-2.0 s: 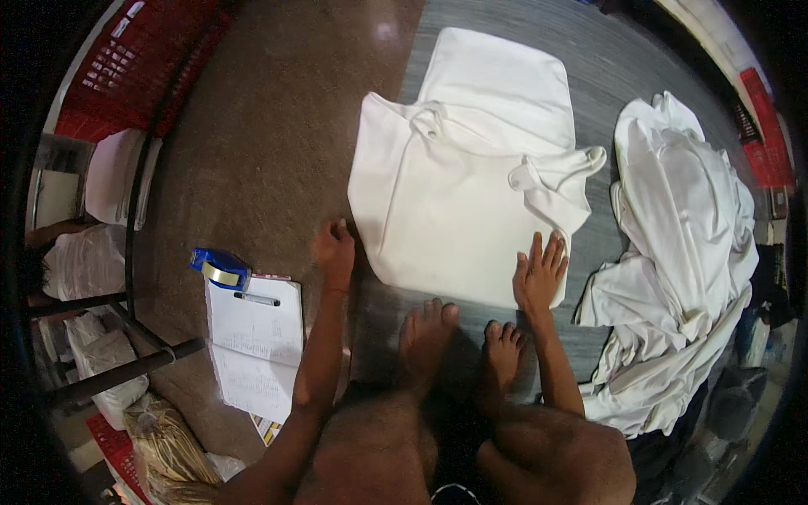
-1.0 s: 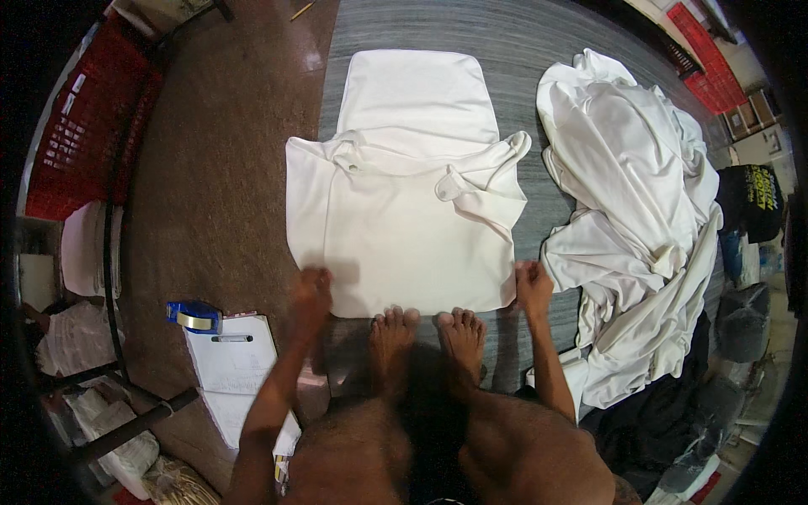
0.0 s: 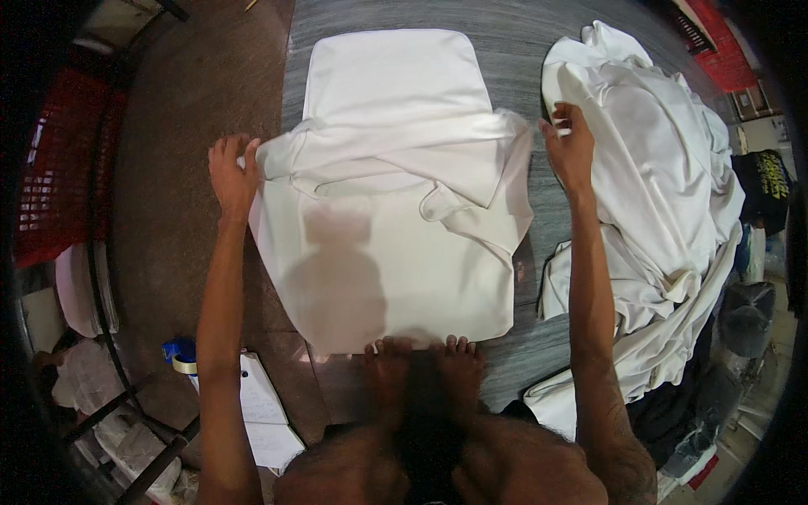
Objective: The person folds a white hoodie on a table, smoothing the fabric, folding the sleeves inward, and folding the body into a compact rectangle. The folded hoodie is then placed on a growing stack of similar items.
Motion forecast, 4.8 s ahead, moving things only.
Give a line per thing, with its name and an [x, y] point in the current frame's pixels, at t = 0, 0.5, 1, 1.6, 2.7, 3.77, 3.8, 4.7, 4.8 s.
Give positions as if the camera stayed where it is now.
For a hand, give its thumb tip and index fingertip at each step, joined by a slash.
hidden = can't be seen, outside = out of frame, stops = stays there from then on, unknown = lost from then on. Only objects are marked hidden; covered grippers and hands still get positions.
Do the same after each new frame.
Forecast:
left hand: [254, 139]/[244, 134] [279, 202]/[272, 186] [248, 198]/[245, 189] [255, 165]/[239, 154] [212, 164]/[208, 160] [250, 206]/[235, 190] [248, 207]/[234, 192] [292, 166]/[300, 138] [276, 154]/[279, 134]
right hand: [538, 123]/[555, 108] [558, 186]/[559, 174] [560, 190]/[553, 175] [529, 139]/[540, 125] [539, 138]/[546, 130] [525, 191]/[537, 164] [526, 192]/[539, 164] [504, 136]/[502, 120] [501, 120]/[500, 109]

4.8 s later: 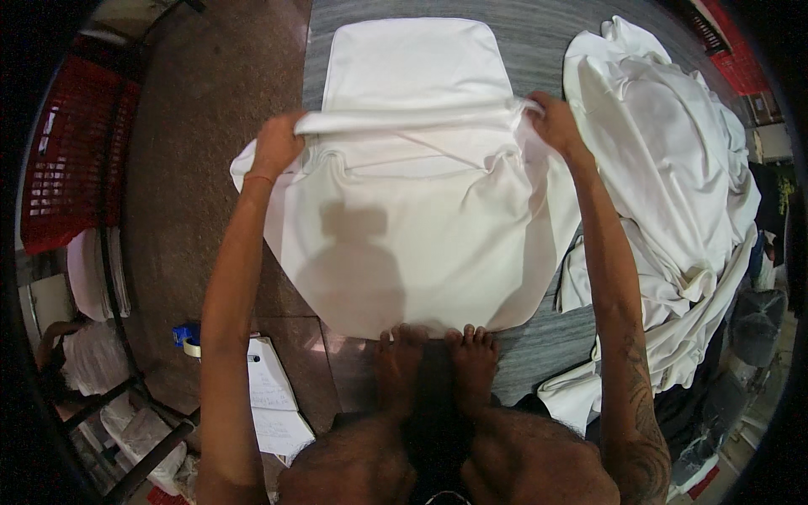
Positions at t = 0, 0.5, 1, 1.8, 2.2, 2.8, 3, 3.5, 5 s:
white fabric garment: [410, 183] [413, 186] [423, 190] stops
left hand: [301, 134]/[304, 114] [318, 127]/[310, 98] [305, 288]/[302, 270] [307, 330]/[307, 319] [294, 332]/[293, 322] [237, 237]/[233, 231] [219, 243]/[224, 241] [249, 242]/[242, 244] [318, 299]/[322, 285]
right hand: [528, 109]/[527, 99] [561, 89]/[555, 64] [559, 281]/[559, 266] [554, 332]/[554, 317] [567, 333]/[571, 318] [584, 231]/[586, 229] [601, 232]/[603, 237] [579, 202]/[585, 200] [476, 310]/[472, 274]

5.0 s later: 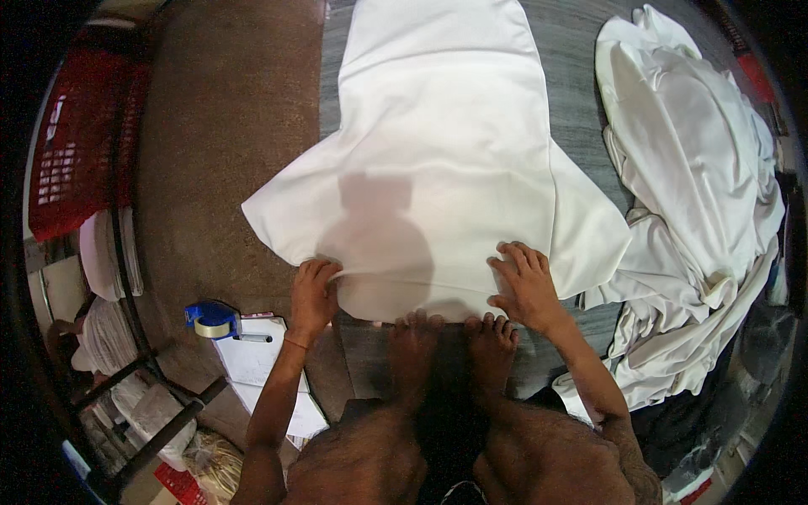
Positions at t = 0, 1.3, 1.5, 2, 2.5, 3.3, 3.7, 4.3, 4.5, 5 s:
white fabric garment: [442, 170] [427, 173] [432, 168] [442, 163] [441, 167] [459, 178] [445, 169] [451, 169] [467, 176] [449, 166]
left hand: [332, 280]/[337, 266] [256, 207]/[253, 228] [263, 203]/[256, 215] [360, 87]/[346, 89] [350, 170]/[340, 158] [286, 274]/[284, 254] [465, 312]/[468, 292] [534, 211]/[536, 212] [548, 185]/[550, 187] [538, 309]/[538, 277]
right hand: [495, 297]/[494, 259] [490, 84]/[511, 59] [493, 80]/[513, 58] [522, 61]/[541, 66] [527, 138]/[534, 133] [604, 298]/[607, 272] [616, 270]/[622, 234] [642, 223]/[640, 215] [635, 237]/[648, 225] [622, 213]/[641, 200]

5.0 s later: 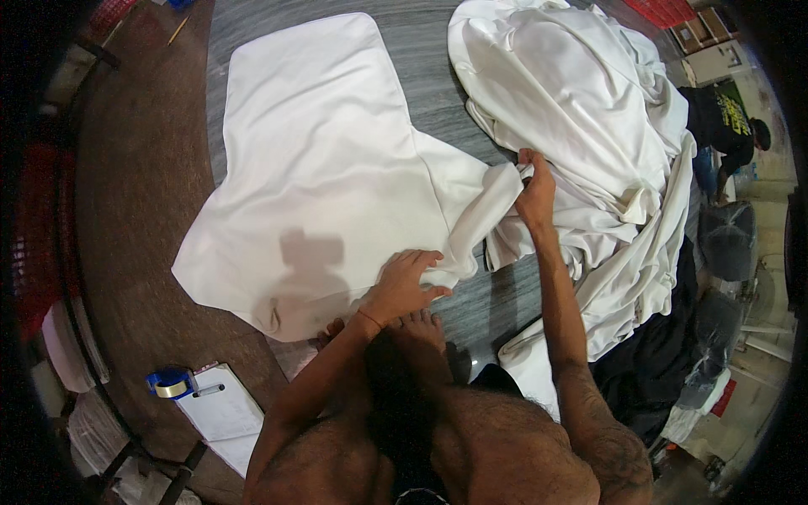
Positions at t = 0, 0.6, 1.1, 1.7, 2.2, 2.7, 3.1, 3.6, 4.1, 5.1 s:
white fabric garment: [328, 184] [331, 183] [330, 184] [329, 184] [330, 185] [330, 183] [337, 182] [339, 185] [315, 195] [338, 182]
left hand: [448, 287]/[439, 258] [444, 288]/[440, 270] [452, 295]/[456, 272] [451, 293]/[448, 276] [447, 305]/[445, 271] [451, 306]/[449, 272] [446, 282]/[444, 275] [341, 317]/[336, 301] [225, 365]/[224, 367] [197, 257]/[181, 249]
right hand: [506, 172]/[522, 154] [521, 195]/[528, 169] [521, 222]/[511, 194] [507, 176]/[513, 176] [514, 166]/[529, 170] [525, 188]/[528, 179] [545, 193]/[545, 184] [538, 202]/[542, 193] [431, 250]/[431, 242] [707, 188]/[697, 180]

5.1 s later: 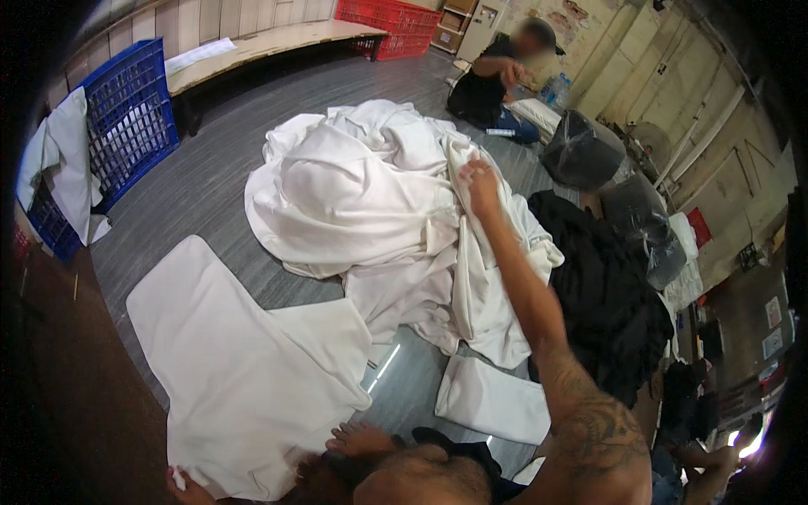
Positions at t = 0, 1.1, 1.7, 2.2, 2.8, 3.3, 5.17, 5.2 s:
white fabric garment: [240, 372] [229, 381] [228, 385] [220, 393] [220, 397] [217, 403] [218, 419] [218, 419]
left hand: [181, 468]/[168, 467] [181, 494]/[181, 491] [192, 422]/[186, 427] [215, 459]/[211, 463] outside outside outside outside
right hand: [474, 160]/[467, 161] [206, 449]/[208, 445] [157, 415]/[167, 411] [144, 389]/[152, 387] [152, 388]/[157, 384] [155, 361]/[152, 361] [159, 345]/[151, 338] [157, 346]/[149, 339]

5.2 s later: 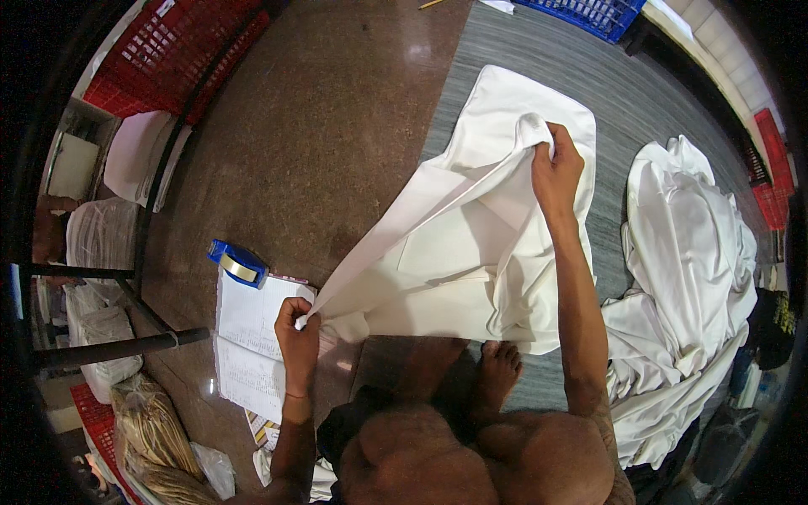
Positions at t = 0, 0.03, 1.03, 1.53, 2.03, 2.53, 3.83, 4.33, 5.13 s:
white fabric garment: [480, 225] [480, 225] [482, 221] [482, 222] [484, 224] [481, 230] [481, 245] [475, 230] [475, 230]
left hand: [316, 313]/[315, 307] [313, 314]/[313, 308] [340, 301]/[338, 302] [402, 317]/[392, 292] [345, 334]/[350, 318] [348, 284]/[338, 255] [290, 292]/[292, 285] [365, 150]/[352, 147] [430, 94]/[416, 91]
right hand: [544, 141]/[541, 127] [542, 139]/[538, 125] [551, 299]/[547, 290] [526, 303]/[523, 288] [555, 329]/[559, 330] [593, 359]/[599, 361] [608, 384]/[616, 372] [640, 247]/[638, 254] [593, 159]/[600, 162]

